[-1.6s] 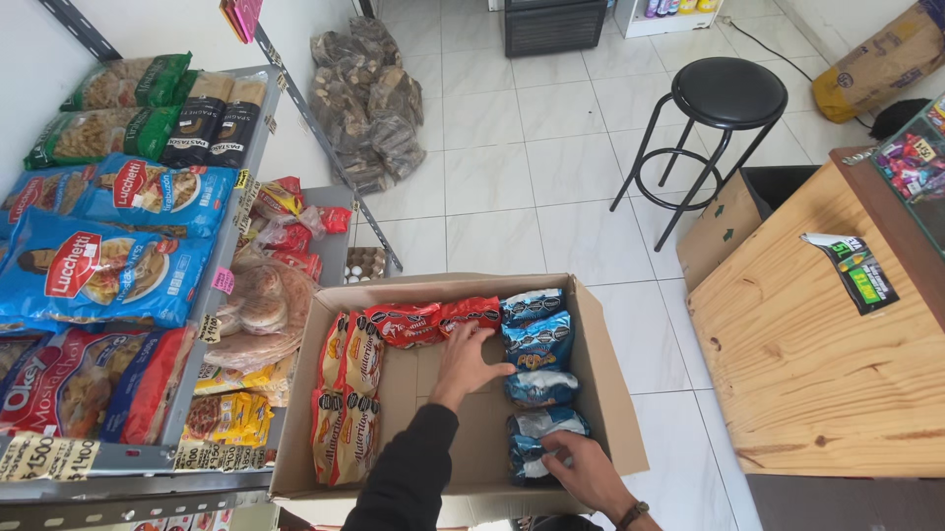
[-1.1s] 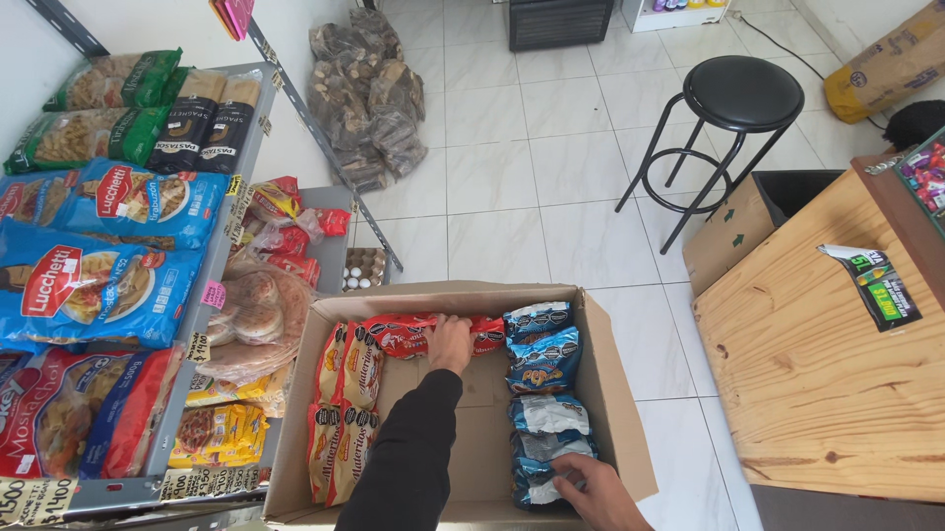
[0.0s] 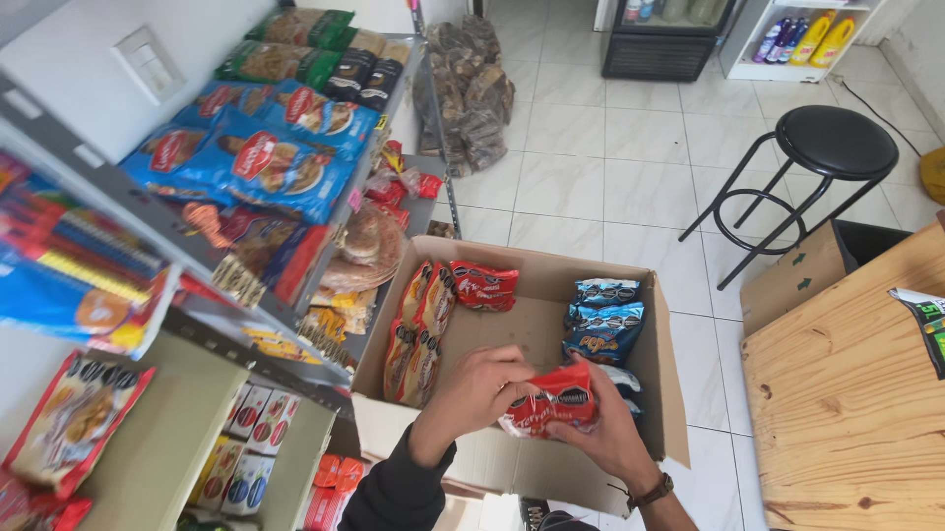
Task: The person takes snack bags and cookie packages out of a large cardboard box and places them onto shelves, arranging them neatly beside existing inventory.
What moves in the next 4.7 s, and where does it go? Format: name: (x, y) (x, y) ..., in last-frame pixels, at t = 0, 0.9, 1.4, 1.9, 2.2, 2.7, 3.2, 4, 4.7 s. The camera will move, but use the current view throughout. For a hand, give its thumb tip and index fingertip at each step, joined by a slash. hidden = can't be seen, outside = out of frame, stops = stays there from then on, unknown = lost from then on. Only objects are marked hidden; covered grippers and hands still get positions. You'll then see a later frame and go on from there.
red Terrabusi cookie bag: (549, 403) (451, 530) (416, 517) (341, 509) outside outside outside outside outside
left hand: (531, 381)/(532, 390) outside/(438, 520) outside/(416, 514) outside/(342, 512) outside outside outside outside outside
right hand: (551, 418)/(574, 358) outside/(492, 484) (447, 521)/(448, 470) (381, 503)/(371, 468) outside outside outside outside outside

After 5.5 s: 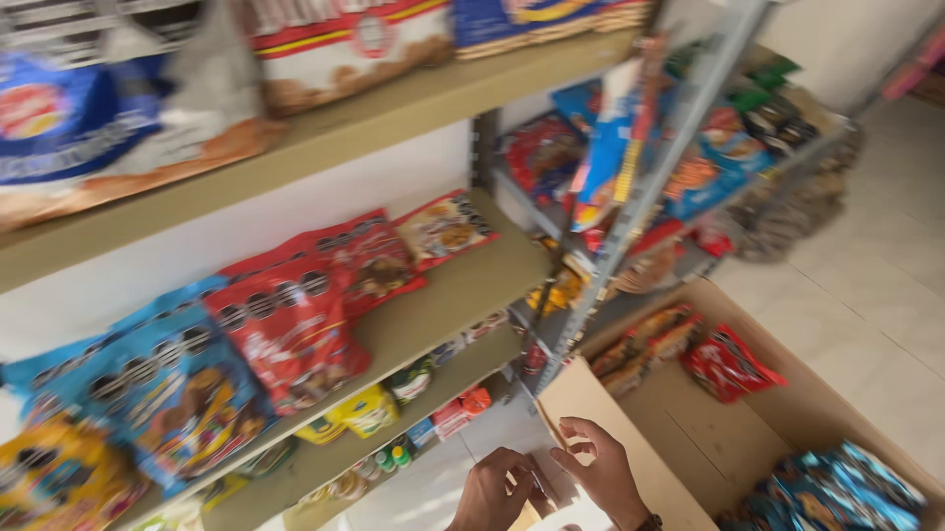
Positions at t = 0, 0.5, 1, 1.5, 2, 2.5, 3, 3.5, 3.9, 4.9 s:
red Terrabusi cookie bag: (729, 364) (729, 364) (729, 364) (733, 365) (762, 403) (849, 501) (713, 449) (501, 396) (415, 317) (392, 285)
left hand: (525, 479)/(534, 471) (628, 483)/(633, 477) (751, 431)/(743, 428) (761, 412)/(754, 390) (772, 410)/(767, 411) (872, 485)/(890, 501) (721, 419)/(735, 388) (502, 474)/(423, 388) (415, 386)/(360, 341) (293, 464)/(285, 455)
right hand: (552, 451)/(558, 424) (661, 504)/(668, 485) outside outside outside/(771, 530) (786, 522)/(847, 487) (684, 478)/(700, 444) (529, 434)/(531, 390) (451, 353)/(444, 310) (420, 312)/(422, 283)

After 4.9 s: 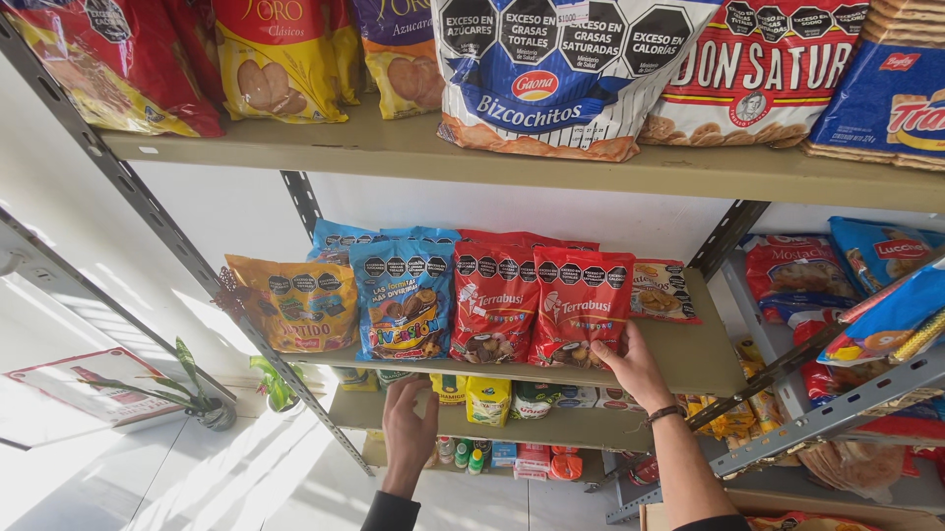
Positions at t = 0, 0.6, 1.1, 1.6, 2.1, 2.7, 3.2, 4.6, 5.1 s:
left hand: (434, 394)/(431, 383) (449, 423)/(444, 410) (422, 380)/(381, 355) (421, 381)/(380, 353) (371, 378)/(334, 359) (347, 347)/(292, 331) (373, 388)/(331, 360) outside outside
right hand: (592, 343)/(603, 321) (595, 357)/(616, 324) (592, 362)/(615, 330) (590, 362)/(613, 330) (592, 365)/(617, 330) (561, 415)/(579, 398) (530, 466)/(541, 444) outside outside

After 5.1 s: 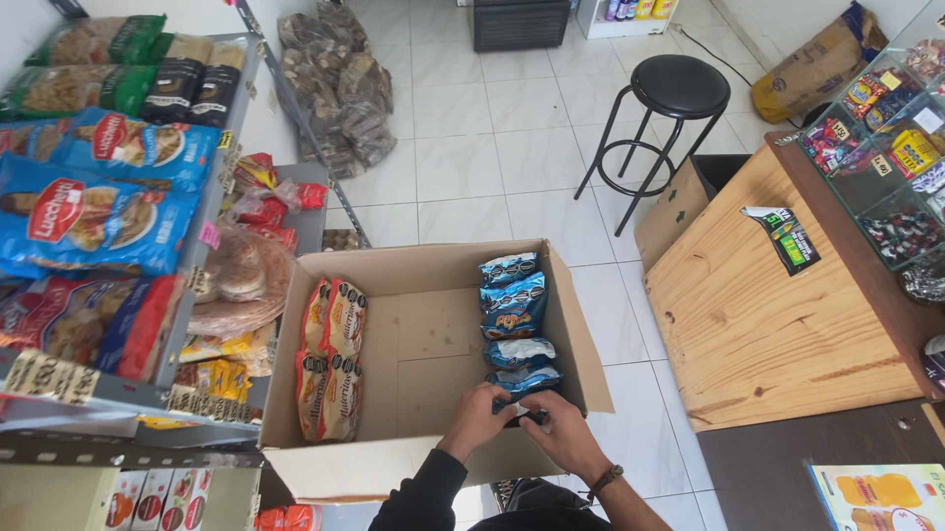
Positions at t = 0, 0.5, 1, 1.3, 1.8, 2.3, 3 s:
blue Pepas cookie bag: (521, 412) (527, 400) (494, 396) (420, 438) outside outside outside
left hand: (518, 405)/(511, 394) (514, 403)/(512, 406) (470, 379)/(469, 392) (388, 415)/(393, 429) outside outside outside
right hand: (521, 420)/(518, 404) (530, 409)/(527, 394) (508, 389)/(502, 383) (431, 402)/(427, 400) (283, 529)/(286, 520) outside outside

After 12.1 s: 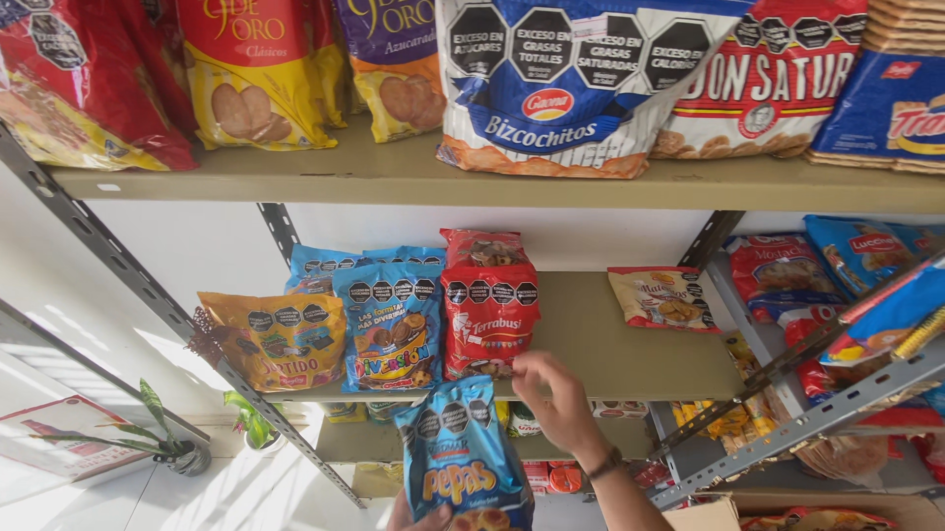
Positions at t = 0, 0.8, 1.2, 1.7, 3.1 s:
blue Pepas cookie bag: (462, 465) (564, 422) (591, 383) (585, 329) (568, 332)
left hand: (451, 492)/(454, 465) (533, 424)/(538, 415) (555, 383)/(553, 378) (495, 418)/(504, 416) (499, 440)/(513, 450)
right hand: (516, 378)/(512, 364) (574, 455)/(576, 408) (600, 417)/(594, 378) (594, 355)/(598, 316) (584, 361)/(581, 328)

